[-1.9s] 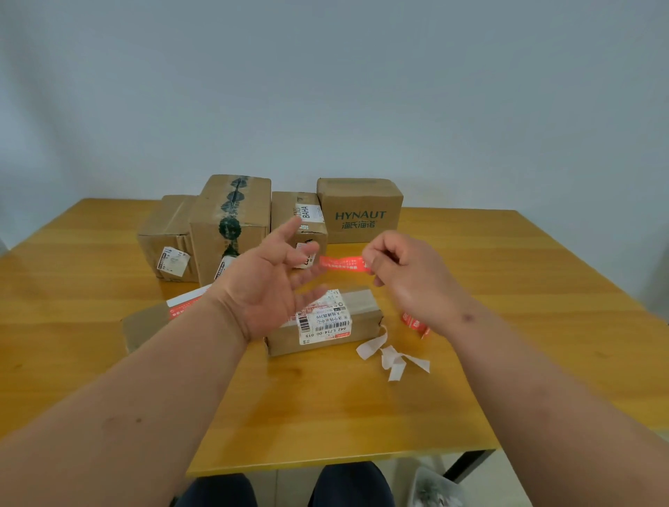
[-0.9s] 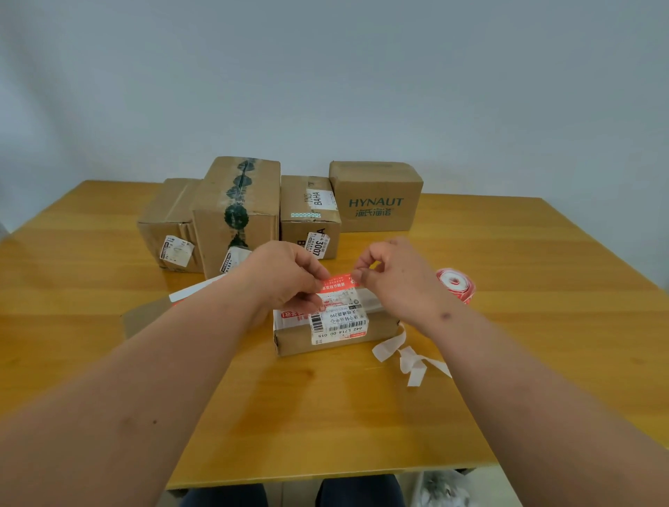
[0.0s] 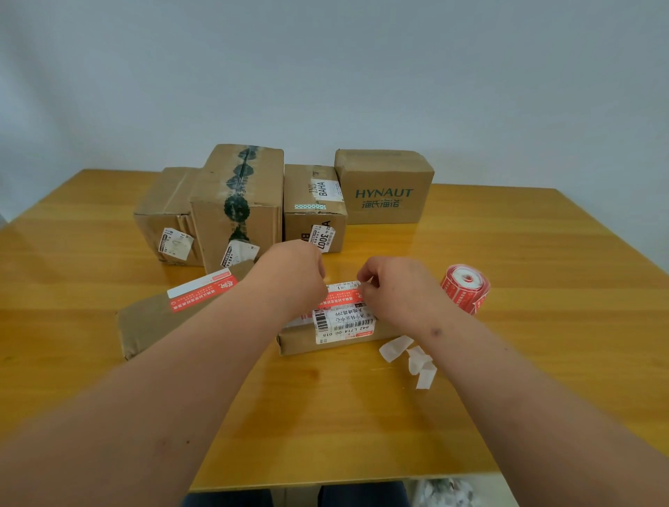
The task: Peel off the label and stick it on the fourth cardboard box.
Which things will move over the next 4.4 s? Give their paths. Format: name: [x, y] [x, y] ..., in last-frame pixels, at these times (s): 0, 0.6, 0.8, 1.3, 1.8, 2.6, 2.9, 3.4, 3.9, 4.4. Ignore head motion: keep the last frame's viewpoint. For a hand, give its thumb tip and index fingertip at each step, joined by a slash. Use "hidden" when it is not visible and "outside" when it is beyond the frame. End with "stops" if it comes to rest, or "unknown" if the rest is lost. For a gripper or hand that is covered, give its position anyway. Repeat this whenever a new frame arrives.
long cardboard box with barcode shipping label: [339, 321] [339, 321] [339, 321] [339, 321] [339, 321] [339, 321] [331, 329] [268, 332] [175, 332] [175, 332]
roll of red labels: [464, 290] [464, 290] [464, 290] [464, 290] [464, 290] [464, 290] [464, 290] [464, 290] [464, 290] [458, 302]
red label strip: [341, 299] [342, 299] [343, 300] [344, 300] [343, 303] [188, 319] stops
left hand: [318, 282]/[323, 279] [320, 285]/[325, 271] [320, 289]/[325, 277] [342, 282]/[323, 261] [332, 301]/[327, 268] [296, 299]/[318, 274] [315, 302]/[320, 285] [289, 350]/[266, 294] [316, 304]/[325, 259] [419, 307]/[418, 279]
right hand: [363, 278]/[356, 274] [361, 280]/[355, 275] [357, 281]/[356, 268] [349, 273]/[361, 261] [363, 284]/[364, 272] [384, 287]/[364, 281] [356, 315]/[352, 281] [287, 338]/[286, 273] [359, 274]/[336, 255] [463, 320]/[442, 261]

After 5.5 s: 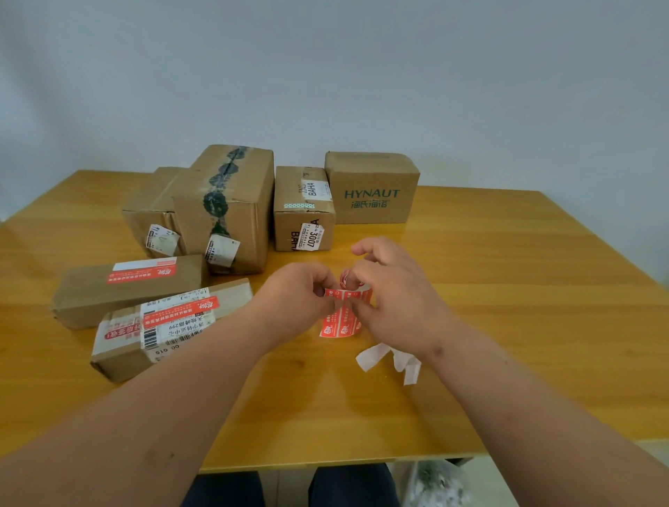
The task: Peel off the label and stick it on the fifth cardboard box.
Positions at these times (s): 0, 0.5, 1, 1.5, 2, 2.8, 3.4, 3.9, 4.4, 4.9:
red label strip: hidden hidden hidden hidden [332, 316] [330, 302] [335, 298] [331, 294] [332, 298] [327, 294]
left hand: [341, 299]/[339, 299] [340, 285]/[339, 299] [339, 287]/[339, 301] [337, 291]/[336, 305] [342, 283]/[343, 296] [342, 285]/[336, 295] [353, 284]/[349, 282] [337, 285]/[336, 288] [338, 298]/[336, 292] [330, 284]/[328, 285]
right hand: [350, 303]/[349, 291] [341, 295]/[343, 290] [347, 298]/[350, 302] [350, 302]/[351, 306] [336, 300]/[342, 275] [340, 295]/[341, 290] [336, 299]/[338, 289] [334, 302]/[335, 290] [338, 302]/[339, 296] [339, 306]/[339, 298]

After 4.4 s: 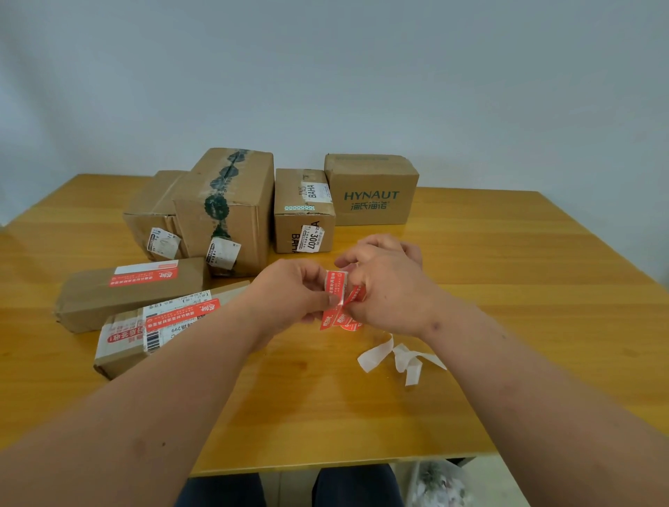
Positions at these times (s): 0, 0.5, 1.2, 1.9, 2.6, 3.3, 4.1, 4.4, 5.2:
red label strip: [333, 299] [328, 295] [307, 274] [313, 282] [298, 278] [311, 275] [284, 236] [300, 251] [311, 262]
white label backing paper strip: hidden hidden hidden hidden hidden hidden [319, 238] [321, 268] [327, 353]
left hand: [340, 299]/[338, 293] [331, 285]/[330, 286] [309, 261]/[308, 263] [315, 273]/[320, 263] [304, 267]/[298, 252] [303, 249]/[307, 264] [254, 222]/[267, 223] [264, 233]/[277, 235] [287, 262]/[302, 261]
right hand: [339, 303]/[340, 298] [340, 307]/[340, 299] [344, 311]/[344, 294] [329, 241]/[329, 253] [319, 242]/[321, 261] [315, 246]/[318, 265] [347, 273]/[347, 279] [316, 265]/[322, 264] [319, 243]/[319, 247]

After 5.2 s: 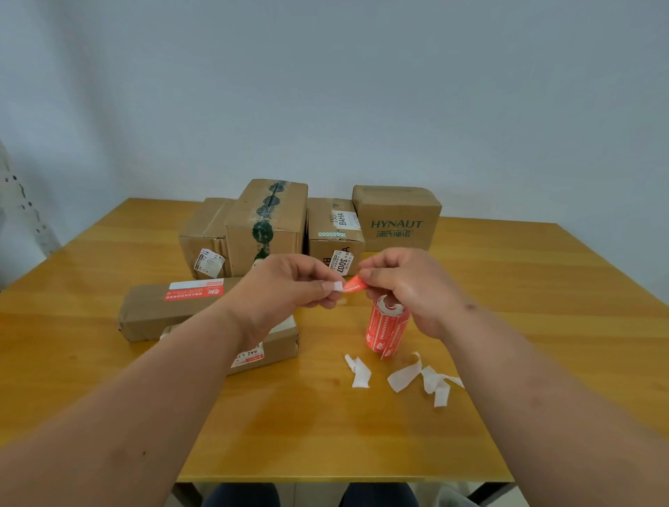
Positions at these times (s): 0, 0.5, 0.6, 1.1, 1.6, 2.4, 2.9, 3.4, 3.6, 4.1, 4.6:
large cardboard box with green-patterned tape: [267, 226] [267, 226] [267, 226] [267, 226] [267, 226] [260, 226] [253, 218] [286, 212] [322, 237] [345, 257] [338, 283]
red label strip: [350, 284] [327, 273] [321, 269] [309, 246] [269, 188] [256, 179] [251, 164] [296, 136] [335, 170] [365, 191] [347, 217]
left hand: [330, 284]/[343, 283] [324, 280]/[324, 285] [317, 274]/[319, 280] [297, 256]/[289, 237] [259, 205]/[255, 207] [272, 219]/[237, 171] [287, 232]/[232, 157] [307, 229]/[279, 117] [335, 255]/[322, 154] [349, 263]/[350, 171] [339, 249]/[336, 218]
right hand: [357, 267]/[357, 271] [342, 263]/[341, 257] [338, 258]/[339, 258] [328, 229]/[324, 220] [290, 169]/[283, 172] [284, 174]/[276, 171] [273, 160]/[267, 156] [319, 135]/[312, 128] [350, 172]/[346, 165] [375, 201]/[371, 196] [370, 218]/[366, 213]

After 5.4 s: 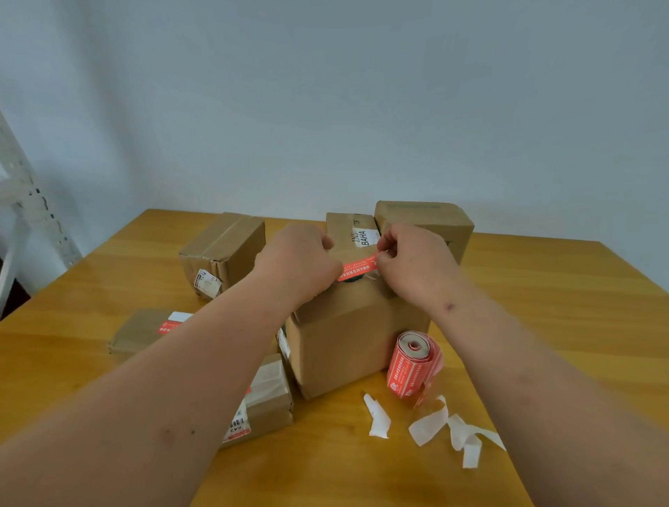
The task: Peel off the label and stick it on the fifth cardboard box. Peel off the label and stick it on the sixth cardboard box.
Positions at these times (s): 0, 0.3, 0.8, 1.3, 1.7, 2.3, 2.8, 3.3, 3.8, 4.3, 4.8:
large cardboard box with green-patterned tape: [353, 324] [353, 324] [353, 324] [353, 324] [353, 324] [353, 324] [355, 321] [354, 316] [362, 308] stops
left hand: [333, 263]/[332, 237] [335, 259]/[333, 237] [336, 261]/[334, 242] [336, 259]/[327, 243] [345, 259]/[330, 253] [347, 268]/[336, 245] [358, 328]/[340, 262] [349, 317]/[352, 250] [419, 337]/[427, 341] [426, 368]/[426, 383] [415, 370]/[407, 365]
right hand: [383, 249]/[377, 245] [382, 251]/[378, 248] [379, 256]/[374, 253] [380, 258]/[385, 237] [377, 256]/[383, 243] [385, 262]/[381, 239] [387, 249]/[402, 232] [422, 292]/[432, 308] [445, 379]/[432, 366] [423, 376]/[418, 364] [418, 368]/[415, 367]

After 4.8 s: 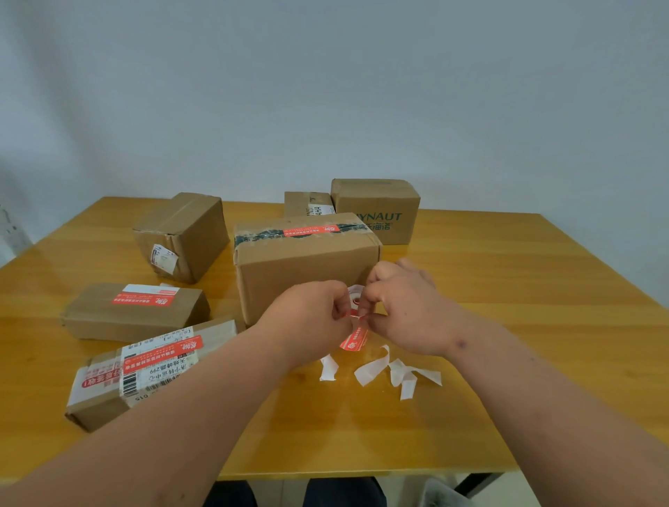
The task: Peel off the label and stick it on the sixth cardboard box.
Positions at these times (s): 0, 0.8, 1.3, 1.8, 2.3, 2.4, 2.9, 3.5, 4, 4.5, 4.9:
red label strip: hidden hidden hidden [342, 329] [344, 318] [345, 319] [341, 316] [343, 314] [342, 309] [347, 299] [345, 299]
left hand: [355, 317]/[348, 314] [353, 310]/[346, 317] [345, 301]/[342, 317] [351, 302]/[348, 316] [361, 305]/[354, 301] [360, 304]/[352, 311] [346, 298]/[344, 309] [352, 305]/[350, 309] [348, 303]/[346, 311] [361, 297]/[357, 293] [347, 303]/[345, 294]

